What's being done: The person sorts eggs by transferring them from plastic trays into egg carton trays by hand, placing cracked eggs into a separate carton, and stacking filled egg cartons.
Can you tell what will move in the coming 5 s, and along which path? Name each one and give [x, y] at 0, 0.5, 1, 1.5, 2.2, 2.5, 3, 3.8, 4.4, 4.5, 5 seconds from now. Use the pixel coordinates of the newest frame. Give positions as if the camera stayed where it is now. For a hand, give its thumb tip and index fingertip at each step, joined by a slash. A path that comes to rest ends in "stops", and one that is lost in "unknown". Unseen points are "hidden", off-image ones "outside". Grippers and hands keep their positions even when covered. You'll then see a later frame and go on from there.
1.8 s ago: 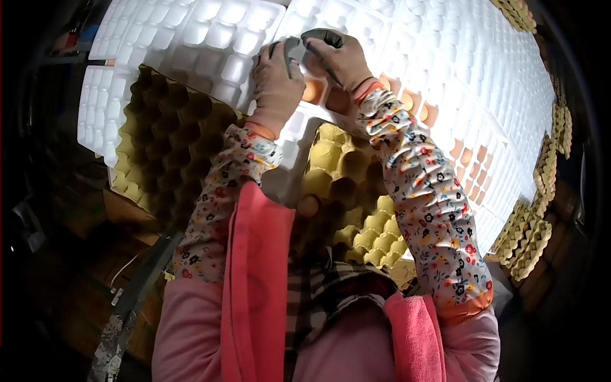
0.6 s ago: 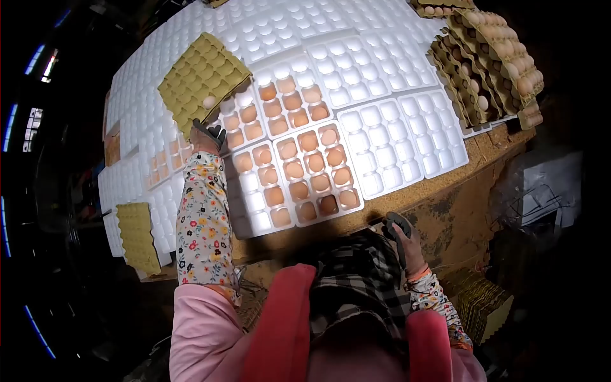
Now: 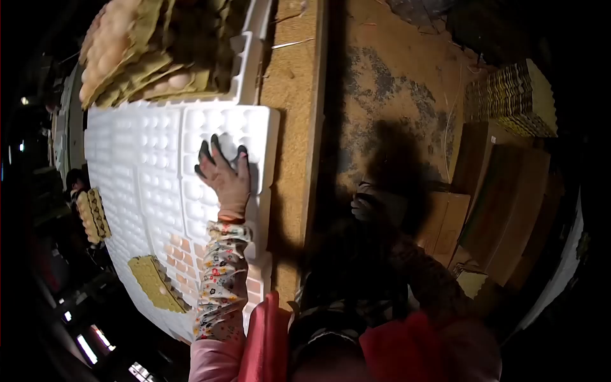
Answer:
yellow pulp egg tray: [158, 284] [158, 284] [158, 284] [158, 284] [158, 284] [158, 284] [158, 284] [159, 282] outside outside [218, 360]
yellow tray with cracked eggs: hidden hidden hidden hidden [386, 108] [231, 189] [152, 256] [131, 206] [131, 201] stops
pale egg: hidden hidden hidden hidden hidden [161, 334] [157, 310] hidden hidden hidden hidden
left hand: [239, 153]/[213, 141] [211, 164]/[193, 154] [207, 168]/[191, 158] [200, 172]/[186, 161] [227, 161]/[218, 155] [243, 296]/[222, 294] [167, 294]/[159, 295] [168, 294]/[156, 289] [231, 381]/outside outside [201, 286]/[184, 279]
right hand: [361, 201]/[356, 197] [306, 159]/[308, 157] [292, 188]/[294, 186] [299, 192]/[300, 189] [454, 151]/[451, 130] [403, 226]/[390, 205] [157, 268]/[154, 260] [139, 213]/[144, 211] [188, 245]/[191, 232] [185, 265]/[187, 251] [210, 273]/[202, 243]

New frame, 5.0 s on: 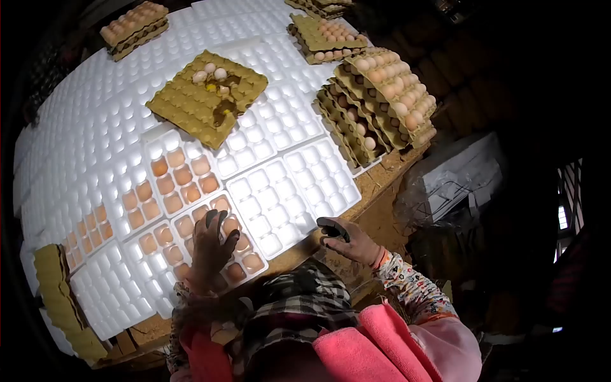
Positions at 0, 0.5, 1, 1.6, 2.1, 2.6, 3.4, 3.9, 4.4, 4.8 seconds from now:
yellow pulp egg tray: [393, 88] [386, 90] [375, 93] [381, 101] [223, 224] [211, 231] stops
yellow pulp egg tray: hidden [398, 103] [386, 98] [391, 114] [227, 243] hidden hidden hidden hidden hidden
handful of brown eggs: hidden hidden hidden hidden hidden [272, 233] [275, 216] [286, 196] [299, 166] [303, 155]
pair of pale eggs: hidden hidden hidden hidden hidden hidden [245, 248] [245, 223] [242, 234] [248, 224]
left hand: [235, 235]/[225, 213] [384, 118]/[374, 102] [375, 114]/[368, 97] [364, 146]/[355, 121] [200, 282]/[183, 268] [237, 285]/[202, 266] [237, 258]/[224, 242] [258, 245]/[244, 226] [242, 253]/[236, 236] [263, 233]/[244, 220]
right hand: [327, 241]/[324, 220] [437, 83]/[429, 81] [392, 75]/[379, 75] [372, 93]/[358, 91] [274, 183]/[256, 179] [297, 250]/[277, 230] [281, 224]/[272, 204] [282, 195]/[270, 183] [297, 157]/[291, 158] [310, 145]/[312, 134]

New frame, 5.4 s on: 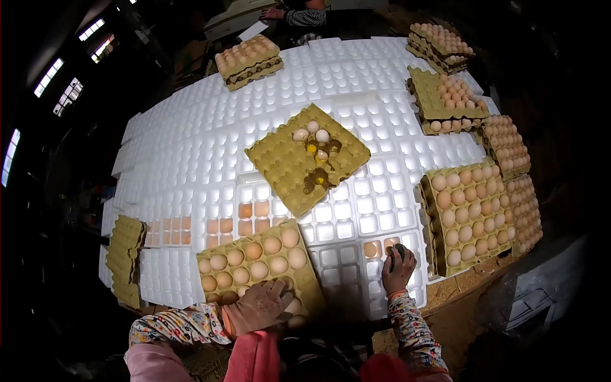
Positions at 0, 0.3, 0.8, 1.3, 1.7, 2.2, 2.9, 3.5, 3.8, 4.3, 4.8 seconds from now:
pair of pale eggs: [289, 294] [279, 201] [289, 169] stops
handful of brown eggs: hidden hidden hidden [255, 287] [247, 264] [237, 248] [218, 294] [366, 294] [379, 279] [374, 283] hidden
handful of brown eggs: hidden hidden [296, 256] [296, 256] [294, 257] [308, 278] [277, 256] [404, 282] [400, 276] [393, 279] hidden
handful of brown eggs: hidden hidden hidden hidden hidden hidden hidden hidden hidden [253, 335] [218, 333]
handful of brown eggs: hidden hidden hidden hidden hidden hidden hidden hidden hidden [297, 322] [285, 328]
left hand: [279, 305]/[284, 288] [281, 193]/[280, 184] [240, 238]/[235, 222] [269, 302]/[265, 285] [261, 278]/[251, 268] [252, 260]/[245, 236] [212, 286]/[236, 277] [369, 291]/[359, 279] [379, 286]/[383, 271] [370, 331]/[370, 311] [215, 327]/[222, 317]
right hand: [390, 257]/[392, 249] [389, 257]/[391, 248] [376, 253]/[385, 236] [298, 270]/[295, 247] [296, 269]/[290, 248] [294, 266]/[293, 263] [277, 274]/[274, 251] [405, 291]/[408, 272] [405, 278]/[407, 258] [401, 290]/[401, 276] [288, 328]/[288, 313]

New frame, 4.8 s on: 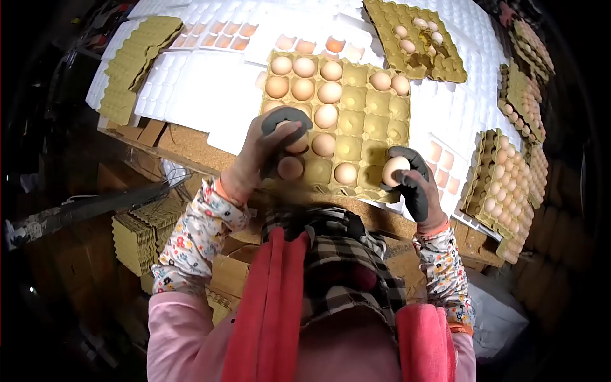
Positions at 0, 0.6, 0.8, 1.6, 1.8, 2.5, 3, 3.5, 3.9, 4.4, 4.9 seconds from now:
handful of brown eggs: [292, 148] [361, 74] [385, 77] [445, 118] [452, 103] hidden hidden hidden hidden hidden hidden
handful of brown eggs: [395, 171] [403, 82] [412, 82] [487, 124] [467, 112] hidden hidden hidden hidden hidden hidden
handful of brown eggs: hidden hidden hidden hidden [334, 51] [270, 53] [229, 52] [265, 82] [259, 37] [282, 25] [261, 16]
handful of brown eggs: hidden hidden hidden hidden [362, 64] [347, 62] [351, 77] [309, 66] [302, 24] [319, 26] [319, 26]
handful of brown eggs: hidden hidden hidden hidden hidden hidden hidden hidden hidden [313, 96] [353, 69]
left hand: [298, 134]/[304, 126] [374, 91]/[373, 65] [385, 93]/[383, 70] [457, 118]/[458, 105] [443, 132]/[452, 116] [275, 51]/[282, 43] [250, 41]/[261, 44] [271, 126]/[272, 101] [251, 57]/[265, 44] [286, 22]/[289, 14] [303, 128]/[314, 108]
right hand: [399, 172]/[388, 158] [403, 106]/[408, 78] [405, 89]/[406, 76] [472, 121]/[471, 115] [462, 118]/[464, 110] [356, 49]/[352, 47] [349, 62]/[342, 55] [303, 71]/[309, 53] [292, 18]/[308, 24] [311, 2]/[310, 3] [349, 53]/[340, 52]

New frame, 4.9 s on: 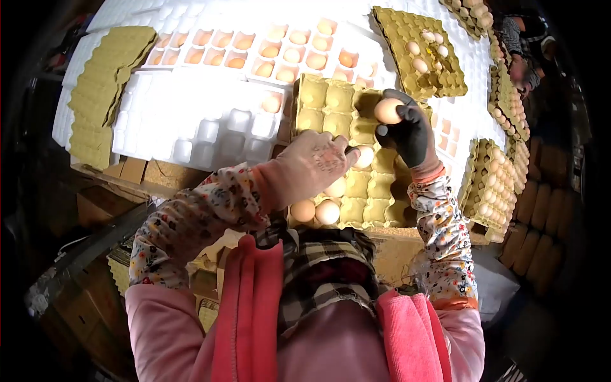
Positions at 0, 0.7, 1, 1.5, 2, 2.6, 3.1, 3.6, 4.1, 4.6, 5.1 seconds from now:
yellow pulp egg tray: [358, 153] [358, 153] [358, 153] [358, 153] [358, 153] [358, 153] [357, 149] [101, 59] [108, 66] stops
handful of brown eggs: [355, 158] [297, 197] [290, 211] [198, 127] [183, 74] [180, 112] [180, 112] [180, 112] hidden hidden hidden
handful of brown eggs: [389, 111] [350, 158] [364, 154] [260, 111] [236, 131] [242, 133] [242, 133] [242, 133] hidden hidden hidden
handful of brown eggs: hidden hidden hidden hidden hidden hidden hidden [305, 213] [304, 216] [294, 196] [286, 196]
handful of brown eggs: hidden hidden hidden hidden hidden hidden hidden [329, 221] [341, 221] [354, 202] [338, 174]
left hand: [338, 175]/[348, 153] [306, 201]/[309, 175] [296, 227]/[301, 196] [218, 123]/[213, 108] [203, 62]/[193, 54] [330, 223]/[339, 200] [299, 187]/[285, 166] [88, 107]/[91, 106] [311, 227]/[313, 209] [313, 196]/[310, 166] [297, 216]/[283, 184]
right hand: [399, 106]/[382, 98] [345, 205]/[344, 174] [373, 146]/[346, 151] [245, 120]/[251, 110] [224, 140]/[221, 132] [382, 207]/[389, 180] [385, 237]/[400, 204] [368, 214]/[390, 179] [344, 231]/[349, 204] [351, 214]/[347, 189] [347, 186]/[345, 159]

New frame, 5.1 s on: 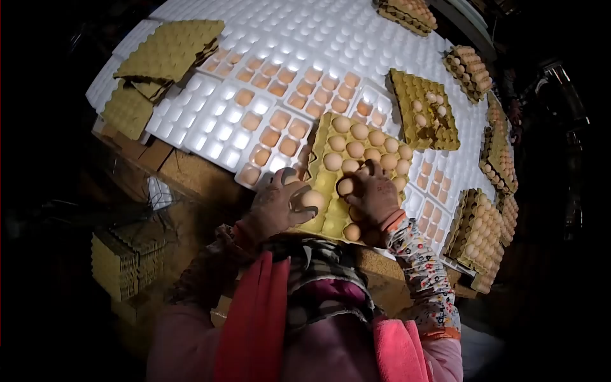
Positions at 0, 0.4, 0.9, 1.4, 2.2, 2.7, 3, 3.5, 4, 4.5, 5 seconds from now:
handful of brown eggs: [304, 194] [246, 170] [231, 157] hidden hidden hidden hidden hidden hidden hidden hidden
handful of brown eggs: [348, 183] [274, 157] [253, 102] hidden hidden hidden hidden hidden hidden hidden hidden
handful of brown eggs: hidden hidden hidden [334, 163] [339, 121] [339, 120] [213, 124] [216, 100] [226, 92] hidden hidden
handful of brown eggs: hidden hidden hidden [351, 162] [364, 142] [360, 128] [284, 109] [226, 82] hidden hidden hidden
left hand: [309, 214]/[302, 186] [262, 182]/[251, 162] [221, 136]/[215, 126] [329, 176]/[340, 158] [342, 133]/[344, 114] [340, 129]/[334, 106] [227, 132]/[213, 119] [222, 93]/[214, 82] [232, 92]/[229, 81] [385, 150]/[389, 135] [408, 156]/[391, 141]
right hand: [353, 197]/[354, 176] [275, 164]/[272, 149] [253, 98]/[255, 95] [350, 170]/[348, 155] [368, 150]/[368, 137] [361, 139]/[361, 117] [282, 118]/[285, 102] [229, 81]/[232, 74] [309, 54]/[307, 51] [407, 155]/[407, 140] [417, 156]/[413, 153]

